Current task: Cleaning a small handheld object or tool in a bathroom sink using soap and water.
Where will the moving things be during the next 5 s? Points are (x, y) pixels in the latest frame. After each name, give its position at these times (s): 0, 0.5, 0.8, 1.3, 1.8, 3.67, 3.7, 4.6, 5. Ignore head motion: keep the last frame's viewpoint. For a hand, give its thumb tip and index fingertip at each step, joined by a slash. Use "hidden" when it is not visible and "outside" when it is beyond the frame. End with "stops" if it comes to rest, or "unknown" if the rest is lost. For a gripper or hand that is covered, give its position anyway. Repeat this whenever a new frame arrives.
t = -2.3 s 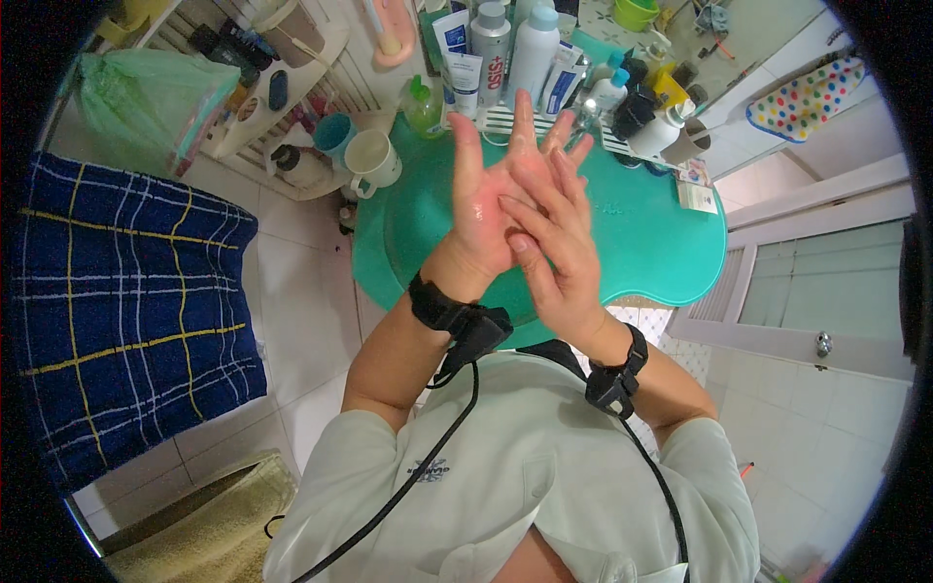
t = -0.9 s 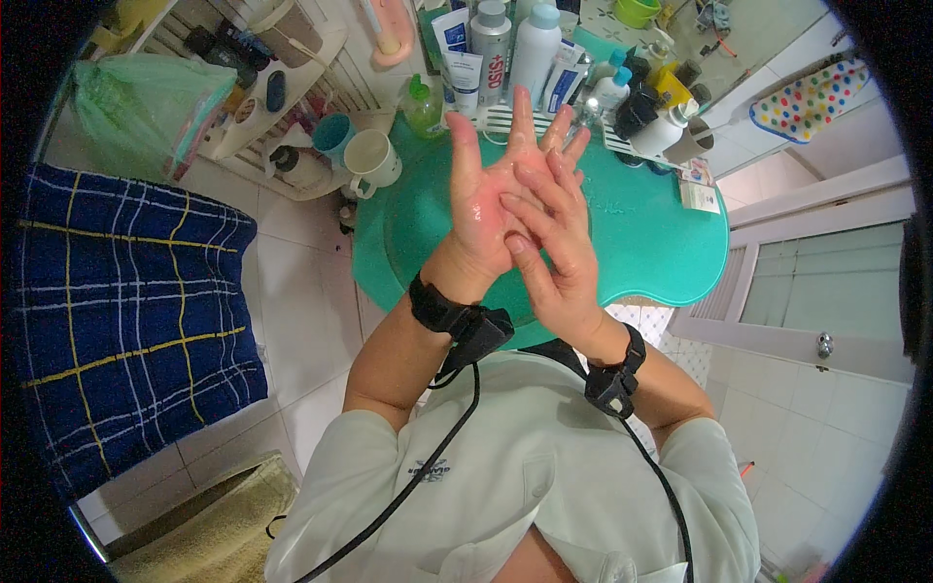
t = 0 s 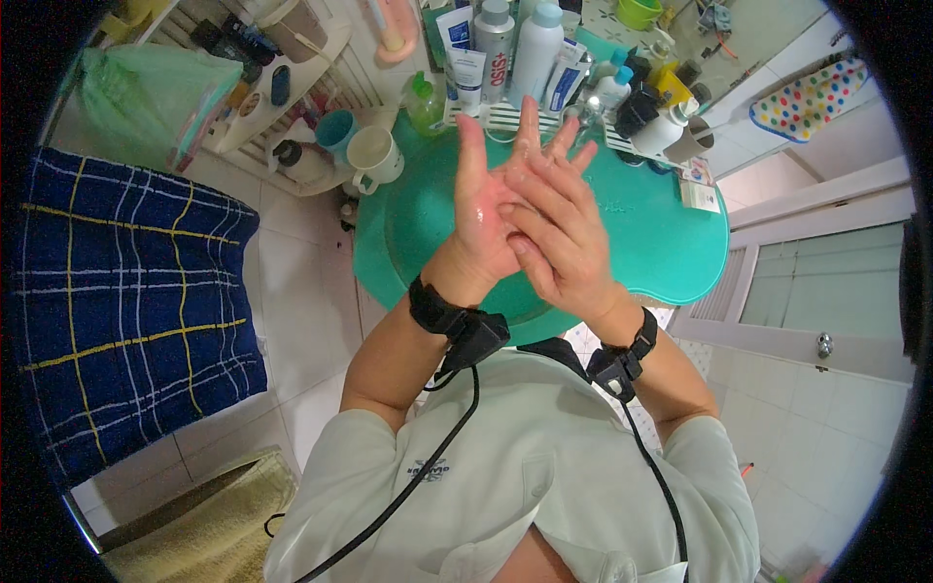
right hand: (515, 241)/(510, 210) (519, 244)/(512, 213) (518, 243)/(510, 211) (525, 242)/(521, 228) (598, 192)/(548, 163) (556, 187)/(550, 182) (558, 186)/(551, 183) (565, 180)/(562, 192) (551, 196)/(583, 195)

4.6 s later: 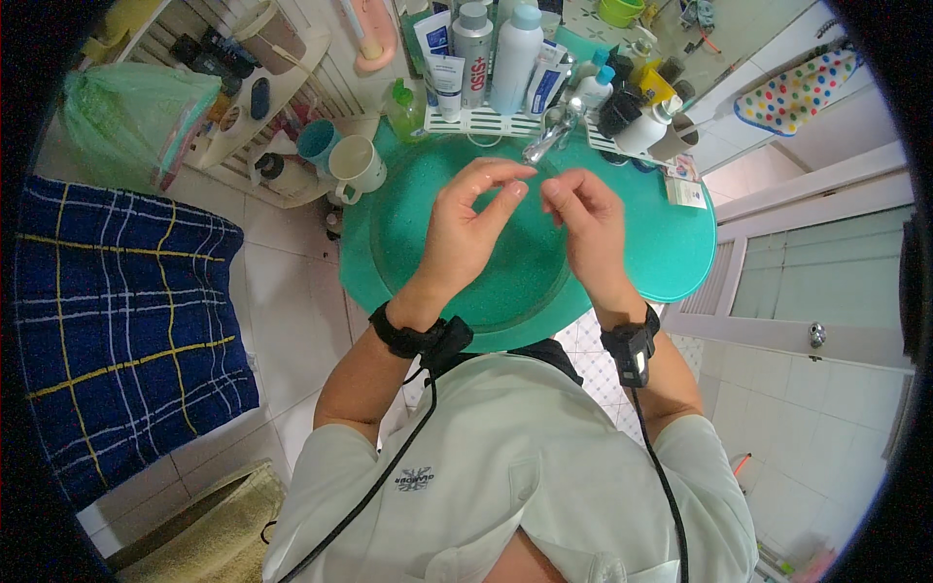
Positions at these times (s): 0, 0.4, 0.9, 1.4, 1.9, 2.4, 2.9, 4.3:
left hand: (520, 190)/(527, 175) (521, 213)/(537, 198) (525, 214)/(528, 197) (504, 196)/(523, 186) (496, 182)/(517, 183) (500, 188)/(512, 185) (491, 185)/(509, 179) (515, 218)/(528, 169)
right hand: (547, 185)/(544, 197) (532, 202)/(565, 200) (528, 208)/(558, 204) (545, 178)/(535, 208) (561, 174)/(536, 200) (555, 179)/(533, 198) (543, 189)/(536, 177) (541, 163)/(527, 163)

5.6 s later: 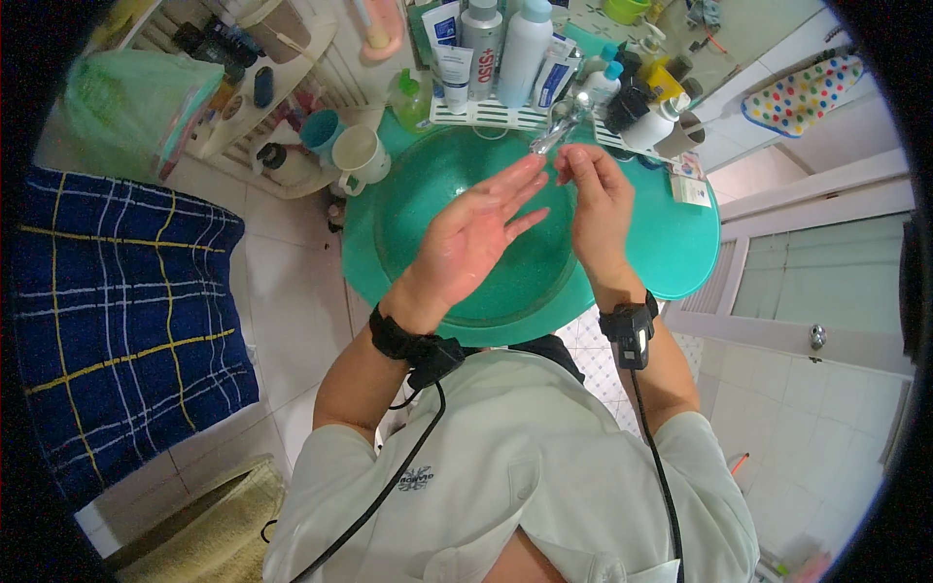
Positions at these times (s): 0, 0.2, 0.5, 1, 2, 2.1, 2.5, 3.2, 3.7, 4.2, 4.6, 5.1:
left hand: (493, 191)/(534, 161) (495, 193)/(535, 159) (492, 190)/(527, 157) (494, 195)/(527, 158) (507, 209)/(526, 161) (481, 195)/(510, 154) (475, 181)/(514, 158) (489, 188)/(528, 175) (487, 187)/(516, 168) (486, 185)/(504, 163) (444, 137)/(518, 121) (482, 148)/(504, 117)
right hand: (576, 154)/(559, 153) (580, 155)/(557, 154) (570, 165)/(560, 162) (502, 234)/(532, 223) (604, 195)/(570, 214) (597, 199)/(567, 215) (516, 256)/(544, 237) (543, 177)/(541, 164) (561, 168)/(556, 171) (591, 160)/(556, 164) (550, 213)/(502, 182) (505, 195)/(498, 113)

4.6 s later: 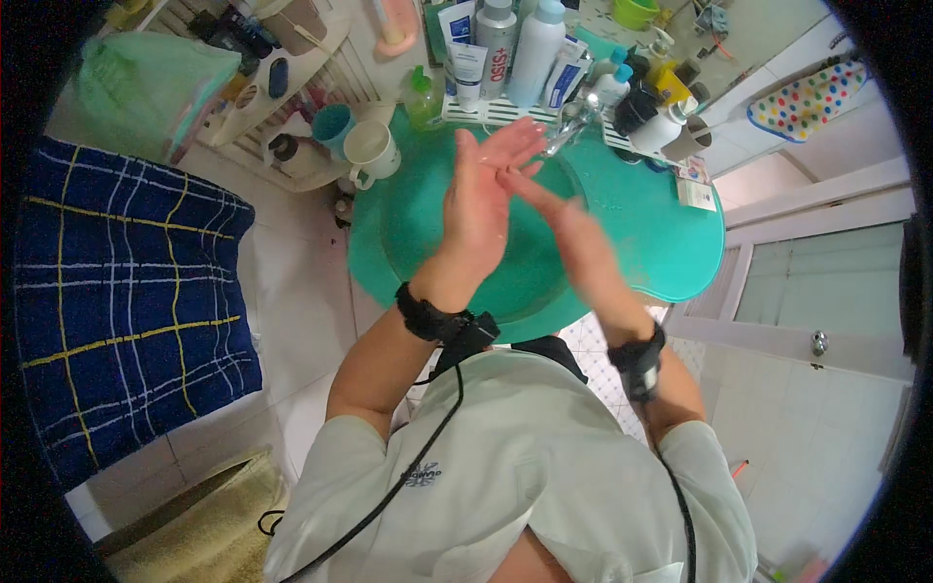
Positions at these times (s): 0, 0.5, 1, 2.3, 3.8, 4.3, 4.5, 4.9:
left hand: (457, 131)/(529, 119) (494, 143)/(514, 115) (534, 164)/(546, 170) (548, 182)/(555, 197) (554, 187)/(563, 195) (537, 190)/(525, 201) (538, 196)/(535, 215) (535, 197)/(522, 227)
right hand: (559, 206)/(512, 177) (516, 187)/(510, 109) (527, 164)/(562, 112) (550, 171)/(526, 131) (557, 176)/(533, 134) (538, 194)/(523, 184) (540, 194)/(521, 192) (539, 196)/(518, 179)

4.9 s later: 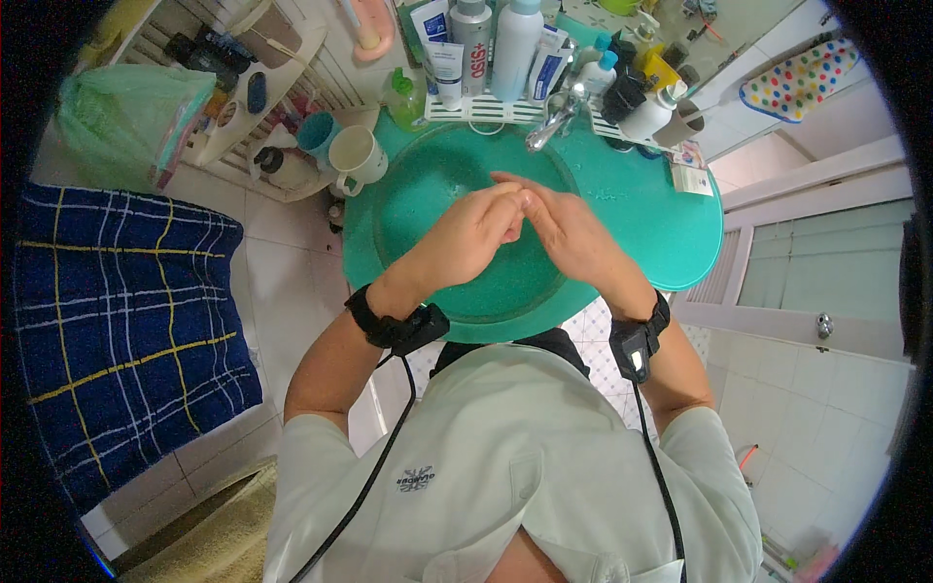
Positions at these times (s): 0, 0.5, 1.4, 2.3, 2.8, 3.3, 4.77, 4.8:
left hand: (520, 197)/(509, 227) (526, 197)/(522, 226) (527, 196)/(520, 223) (525, 198)/(527, 222) (527, 197)/(530, 217) (526, 206)/(533, 218) (517, 202)/(512, 194) (517, 202)/(512, 194)
right hand: (524, 195)/(503, 178) (530, 192)/(501, 159) (530, 190)/(503, 155) (528, 194)/(508, 153) (530, 194)/(511, 155) stops

